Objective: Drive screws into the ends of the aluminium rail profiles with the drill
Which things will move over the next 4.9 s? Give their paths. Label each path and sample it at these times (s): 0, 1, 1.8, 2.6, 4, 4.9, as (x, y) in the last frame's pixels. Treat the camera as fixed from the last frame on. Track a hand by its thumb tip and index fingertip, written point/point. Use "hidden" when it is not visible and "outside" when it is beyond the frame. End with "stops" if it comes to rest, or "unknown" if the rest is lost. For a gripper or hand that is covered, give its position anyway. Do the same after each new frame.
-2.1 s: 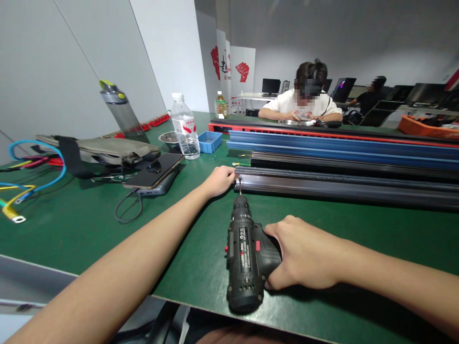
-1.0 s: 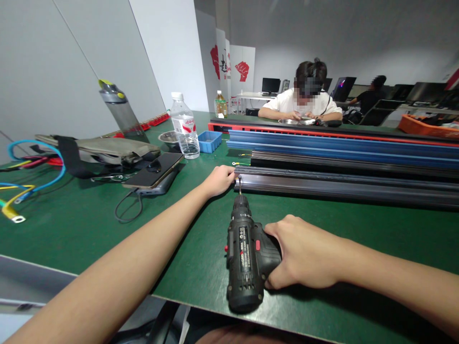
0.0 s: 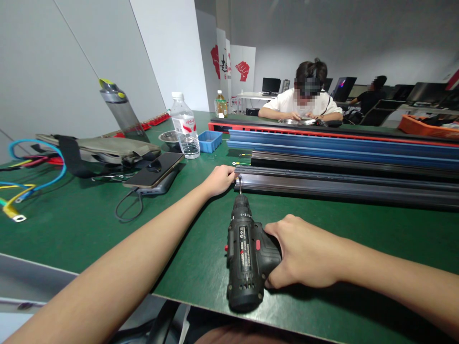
right hand: (271, 285)/(276, 261) (270, 285)/(278, 261) (271, 286)/(278, 262) (270, 285)/(278, 261) (272, 286)/(278, 262) (273, 294)/(279, 269)

